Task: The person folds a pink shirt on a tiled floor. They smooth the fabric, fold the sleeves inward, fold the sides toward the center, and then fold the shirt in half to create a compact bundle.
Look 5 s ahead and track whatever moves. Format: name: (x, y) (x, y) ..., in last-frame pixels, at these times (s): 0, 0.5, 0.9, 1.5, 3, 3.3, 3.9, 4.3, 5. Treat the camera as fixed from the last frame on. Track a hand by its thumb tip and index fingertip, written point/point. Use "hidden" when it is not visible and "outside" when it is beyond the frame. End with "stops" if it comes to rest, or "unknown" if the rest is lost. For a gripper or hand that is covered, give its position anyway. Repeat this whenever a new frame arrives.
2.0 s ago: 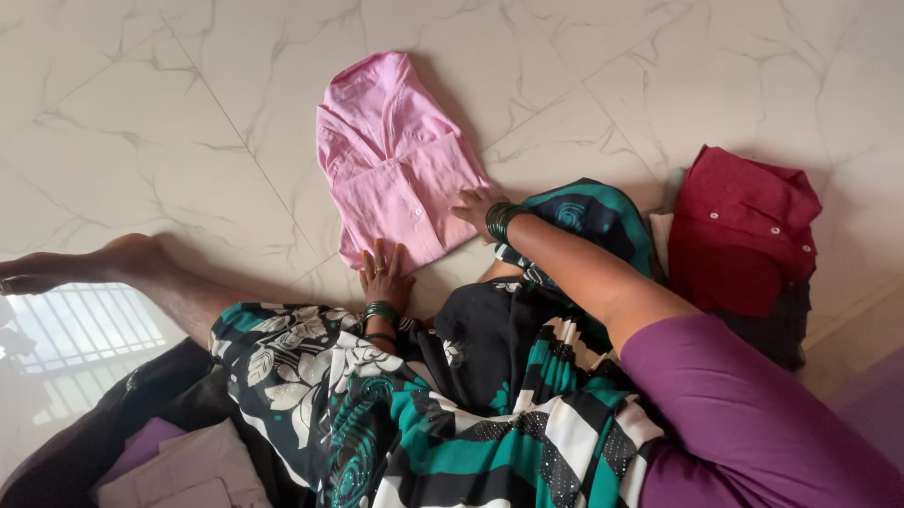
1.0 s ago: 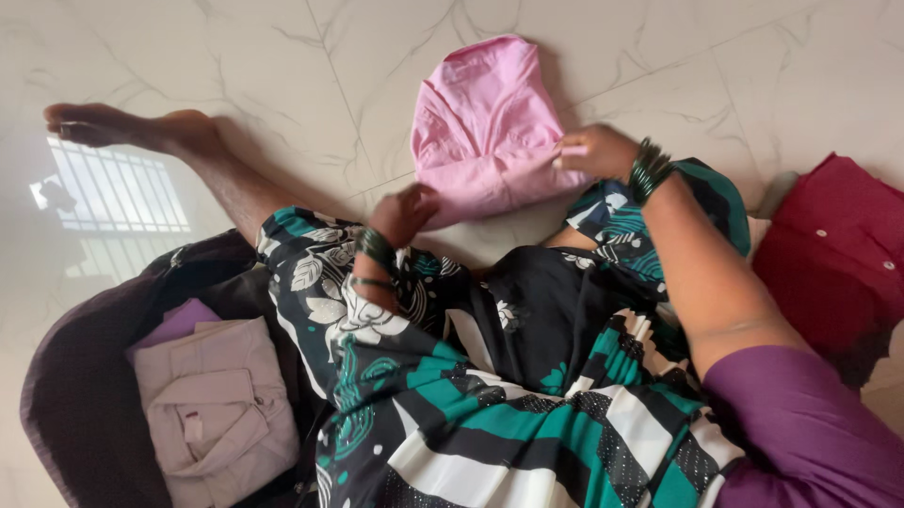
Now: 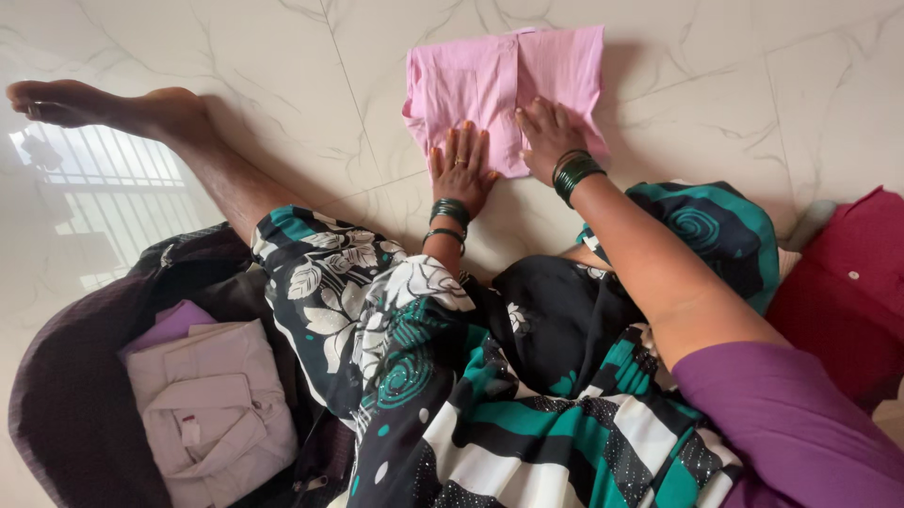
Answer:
pink shirt: (504, 103) (506, 155) (506, 150) (499, 156) (501, 160) (499, 163) (475, 160) (447, 94) (510, 157)
left hand: (496, 175)/(482, 132) (506, 193)/(476, 156) (507, 201)/(479, 163) (506, 196)/(481, 154) (455, 191)/(435, 200) (460, 195)/(448, 214) (436, 168)/(423, 167) (462, 139)/(467, 124) (505, 158)/(477, 119)
right hand: (525, 155)/(520, 109) (498, 174)/(498, 147) (491, 177)/(482, 139) (536, 145)/(538, 112) (642, 115)/(643, 94) (597, 123)/(594, 108) (767, 100)/(755, 83) (778, 96)/(764, 86) (539, 135)/(551, 93)

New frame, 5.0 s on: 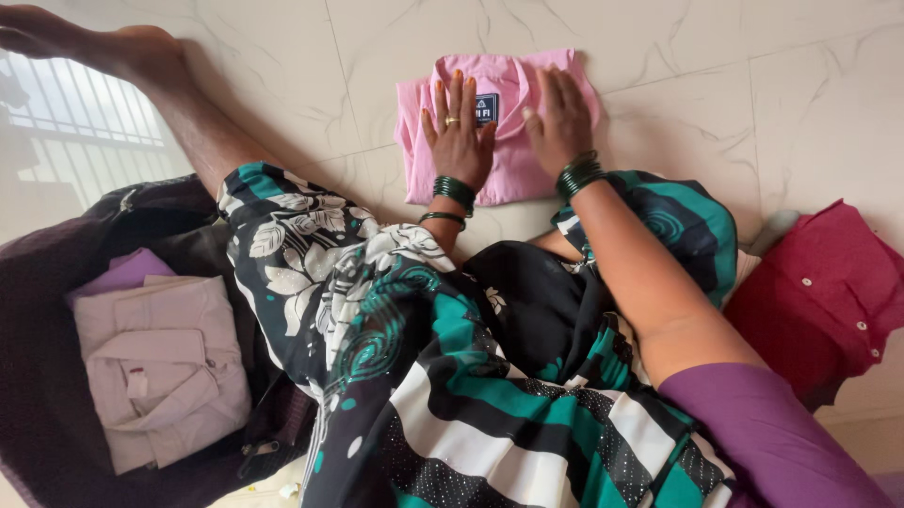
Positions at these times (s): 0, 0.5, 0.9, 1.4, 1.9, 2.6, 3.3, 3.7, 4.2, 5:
pink shirt: (497, 126) (504, 122) (502, 96) (486, 95) (486, 91) (486, 91) (501, 92) (487, 106) (488, 112) (477, 129)
left hand: (493, 126)/(468, 81) (497, 145)/(465, 101) (496, 88)/(467, 37) (470, 128)/(446, 88) (486, 131)/(448, 88) (483, 134)/(453, 93) (475, 87)/(438, 36) (474, 127)/(450, 87) (492, 136)/(457, 91) (502, 164)/(468, 117)
right hand: (529, 106)/(544, 64) (499, 126)/(519, 73) (506, 99)/(548, 65) (452, 115)/(457, 65) (468, 88)/(476, 48) (446, 120)/(436, 75) (499, 92)/(528, 57) (454, 120)/(460, 75) (477, 100)/(487, 51) (477, 117)/(480, 81)

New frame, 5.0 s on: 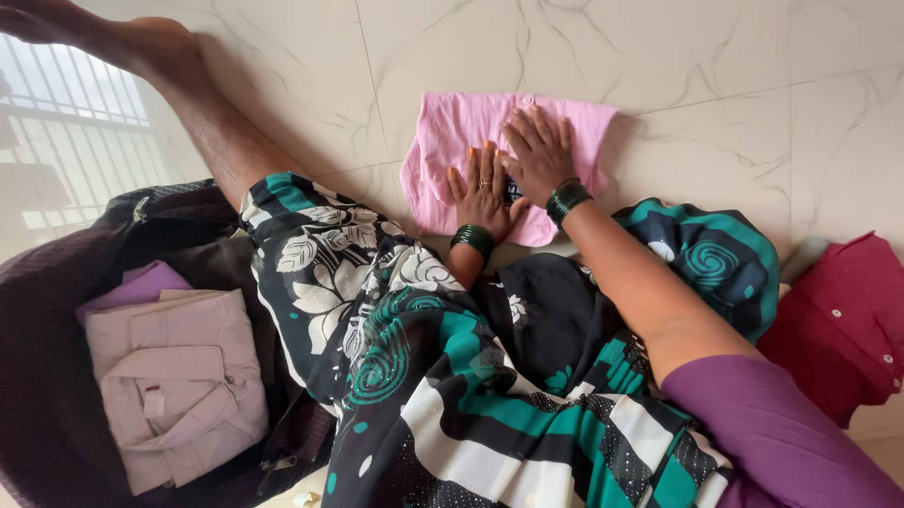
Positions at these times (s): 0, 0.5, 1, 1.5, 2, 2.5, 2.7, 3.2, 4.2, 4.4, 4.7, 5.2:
pink shirt: (506, 165) (505, 166) (510, 152) (512, 149) (510, 149) (510, 146) (511, 148) (517, 144) (511, 149) stops
left hand: (530, 200)/(497, 153) (523, 203)/(498, 154) (467, 159)/(429, 126) (446, 151)/(401, 122) (511, 157)/(488, 108) (505, 127)/(475, 79) (527, 141)/(507, 87) (471, 107)/(437, 66) (422, 157)/(384, 141) (420, 164)/(392, 150) (428, 156)/(399, 152) (444, 154)/(427, 168)
right hand: (507, 154)/(510, 119) (512, 157)/(526, 109) (524, 151)/(548, 105) (525, 151)/(550, 102) (526, 150)/(551, 102) (527, 150)/(553, 100) (526, 146)/(552, 99) (527, 149)/(552, 100) (648, 75)/(693, 45) (779, 85)/(756, 73) (618, 120)/(636, 116) (576, 134)/(588, 110)

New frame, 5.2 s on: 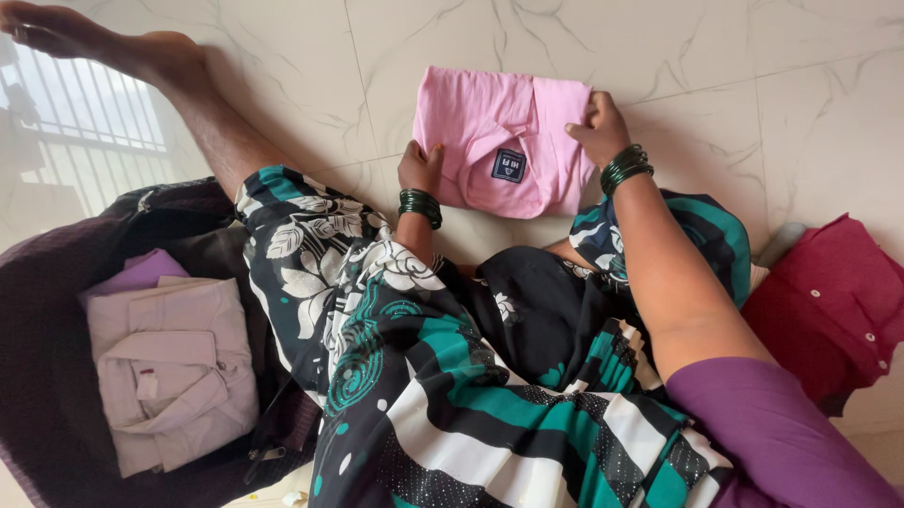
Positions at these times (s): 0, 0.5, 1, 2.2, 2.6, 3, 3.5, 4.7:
pink shirt: (503, 141) (493, 122) (493, 124) (501, 114) (502, 119) (508, 128) (525, 46) (513, 120)
left hand: (440, 146)/(423, 160) (398, 162)/(391, 157) (428, 151)/(425, 141) (510, 156)/(496, 109) (467, 129)/(438, 98) (450, 124)/(423, 134) (429, 83)/(411, 46) (545, 203)/(537, 150)
right hand: (570, 127)/(582, 103) (583, 123)/(586, 104) (559, 149)/(539, 142) (511, 141)/(527, 92) (595, 85)/(606, 66) (572, 103)/(573, 97) (614, 85)/(615, 67) (557, 65)/(540, 48)

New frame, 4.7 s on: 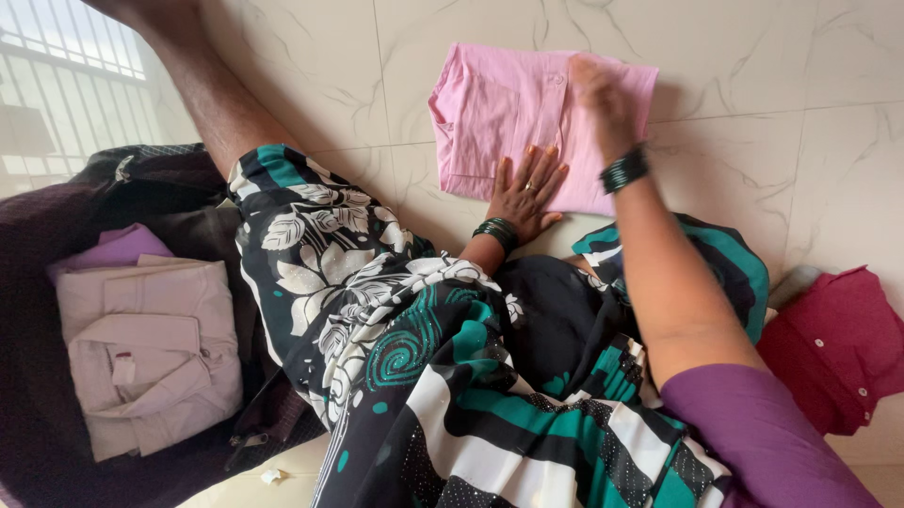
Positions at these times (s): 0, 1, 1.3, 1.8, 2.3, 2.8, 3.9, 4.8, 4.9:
pink shirt: (541, 128) (536, 128) (537, 127) (538, 126) (536, 122) (538, 115) (542, 110) (563, 109) (544, 116)
left hand: (565, 217)/(563, 163) (546, 180)/(532, 172) (538, 171)/(530, 171) (561, 202)/(553, 173) (557, 235)/(549, 188) (561, 229)/(557, 173) (557, 232)/(550, 185) (523, 129)/(496, 82) (552, 130)/(534, 77)
right hand: (596, 78)/(579, 57) (569, 145)/(559, 138) (565, 146)/(553, 137) (598, 117)/(587, 108) (506, 152)/(510, 106) (521, 102)/(554, 42) (488, 145)/(485, 98) (602, 87)/(614, 97) (613, 86)/(624, 89)

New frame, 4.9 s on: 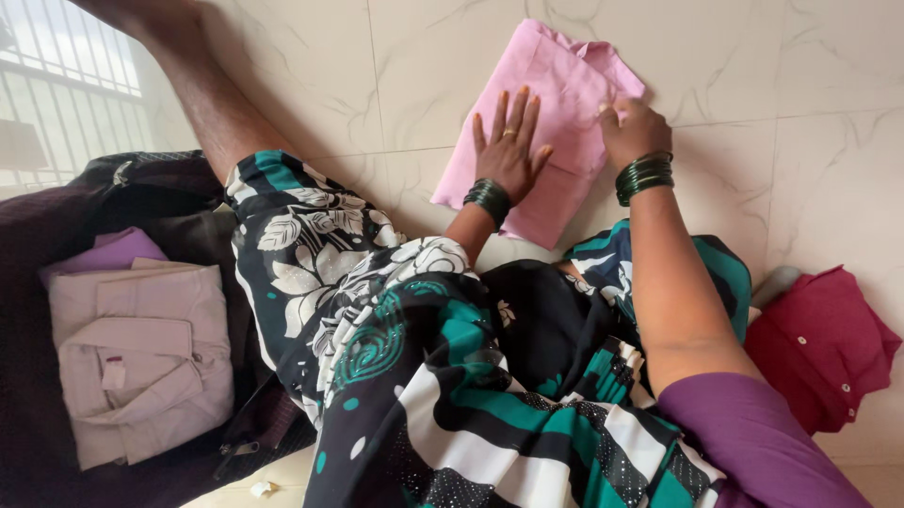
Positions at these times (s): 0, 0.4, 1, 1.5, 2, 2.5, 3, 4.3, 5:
pink shirt: (540, 135) (540, 139) (537, 138) (539, 145) (520, 149) (510, 147) stops
left hand: (547, 149)/(530, 99) (536, 165)/(531, 122) (545, 169)/(534, 116) (532, 207)/(505, 159) (496, 147)/(493, 93) (521, 193)/(502, 145) (528, 196)/(506, 141) (498, 180)/(478, 138) (495, 178)/(475, 138)
right hand: (605, 108)/(616, 111) (510, 148)/(512, 102) (619, 111)/(661, 85) (512, 157)/(524, 112) (543, 140)/(555, 137) (484, 173)/(487, 132) (532, 137)/(555, 93) (533, 126)/(566, 81) (552, 132)/(588, 95)

